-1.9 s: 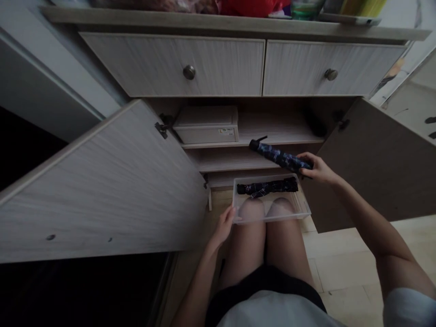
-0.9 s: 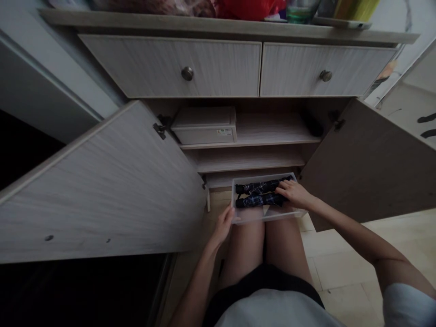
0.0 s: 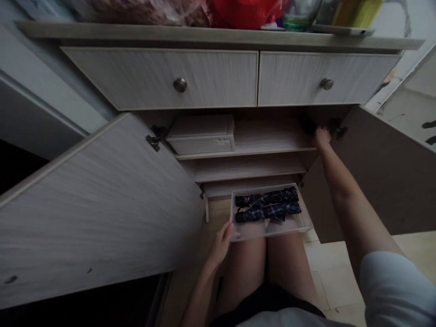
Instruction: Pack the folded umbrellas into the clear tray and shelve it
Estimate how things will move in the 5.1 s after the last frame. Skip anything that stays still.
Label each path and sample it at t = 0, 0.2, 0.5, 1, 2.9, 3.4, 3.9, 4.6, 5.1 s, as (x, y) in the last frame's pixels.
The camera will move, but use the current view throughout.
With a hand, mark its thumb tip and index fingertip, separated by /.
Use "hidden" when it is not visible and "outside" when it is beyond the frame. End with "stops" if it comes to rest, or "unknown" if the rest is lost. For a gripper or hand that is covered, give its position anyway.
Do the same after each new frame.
navy folded umbrella: (310, 128) (309, 128) (308, 128) hidden (272, 237) (274, 232) stops
white plastic drawer case: (202, 134) (202, 134) (202, 134) (202, 134) (202, 134) (202, 134) (204, 135) (216, 139) (216, 139)
left hand: (234, 222)/(237, 219) (234, 223)/(238, 219) (234, 222)/(237, 219) (234, 223)/(237, 221) (234, 228)/(237, 217) (205, 166)/(200, 158) (204, 142)/(211, 137) (205, 134)/(195, 129) (187, 136)/(193, 148)

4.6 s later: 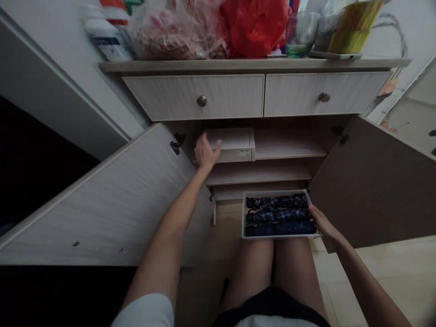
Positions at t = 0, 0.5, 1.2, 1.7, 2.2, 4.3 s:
clear plastic tray: (279, 214) (277, 214) (280, 214) (308, 215) (308, 196) hidden
black patterned folded umbrella: (276, 201) (275, 201) (277, 201) (306, 201) (309, 184) hidden
blue plaid folded umbrella: (278, 215) (277, 215) (279, 215) (307, 215) (308, 196) hidden
navy folded umbrella: (280, 229) (279, 228) (281, 228) (308, 228) (308, 208) hidden
white plastic drawer case: (227, 144) (226, 145) (225, 155) (216, 175) (228, 189) (264, 196)
left hand: (218, 140)/(209, 136) (203, 142)/(207, 152) (202, 162)/(204, 165) (189, 189)/(194, 187) (199, 206)/(206, 202) (236, 212)/(234, 208)
right hand: (309, 204)/(299, 200) (308, 204)/(299, 200) (310, 204)/(301, 204) (341, 211)/(334, 212) (342, 196)/(338, 200) unknown

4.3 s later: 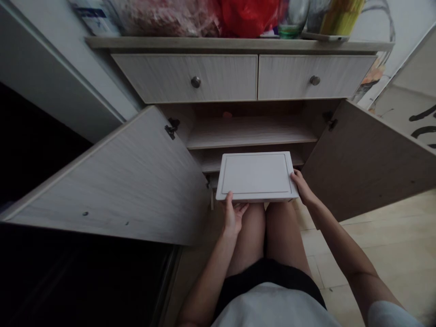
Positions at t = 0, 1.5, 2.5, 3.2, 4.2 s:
white plastic drawer case: (257, 176) (257, 141) (254, 129) (253, 128) (253, 122)
left hand: (232, 191)/(230, 189) (235, 156)/(230, 152) (237, 136)/(233, 138) (245, 136)/(246, 134) (242, 126)/(246, 125)

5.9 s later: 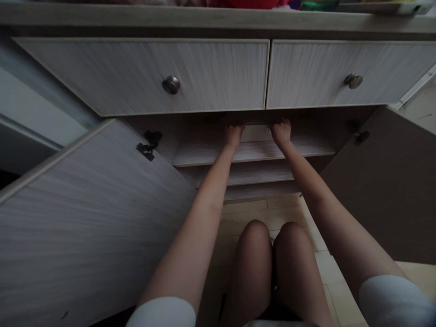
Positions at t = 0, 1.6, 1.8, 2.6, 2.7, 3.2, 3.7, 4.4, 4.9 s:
left wood-grain cabinet door: (89, 236) (89, 236) (89, 236) (147, 218) (160, 212) (211, 175) (207, 165) (204, 161) (206, 162)
right wood-grain cabinet door: (385, 191) (385, 191) (385, 191) (375, 199) (363, 195) (323, 165) (313, 159) stops
left hand: (243, 127)/(246, 127) (187, 200)/(192, 189) unknown
right hand: (271, 126)/(269, 127) (358, 188)/(354, 177) unknown

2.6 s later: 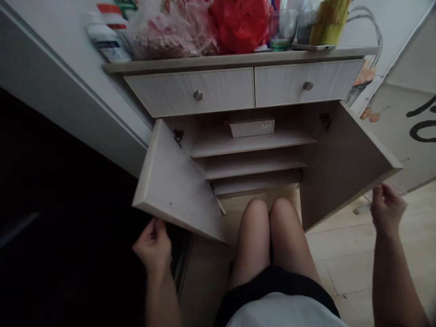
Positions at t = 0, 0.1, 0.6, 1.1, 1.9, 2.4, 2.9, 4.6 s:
left wood-grain cabinet door: (176, 186) (184, 183) (218, 158) (215, 152) (212, 149) (214, 149) (216, 152) (216, 157)
right wood-grain cabinet door: (339, 168) (329, 165) (299, 146) (293, 144) (292, 141) (292, 142) (294, 144) (297, 147)
left hand: (162, 221)/(160, 213) (178, 213)/(176, 206) (243, 161)/(244, 162) (250, 144)/(252, 148) (251, 137)/(252, 142) (252, 137)/(253, 142) (254, 149)/(249, 139) (250, 150)/(246, 147)
right hand: (377, 183)/(366, 179) (357, 183)/(351, 177) (278, 152)/(278, 153) (264, 139)/(265, 141) (262, 133)/(262, 135) (261, 133)/(262, 135) (267, 144)/(269, 129) (271, 146)/(268, 148)

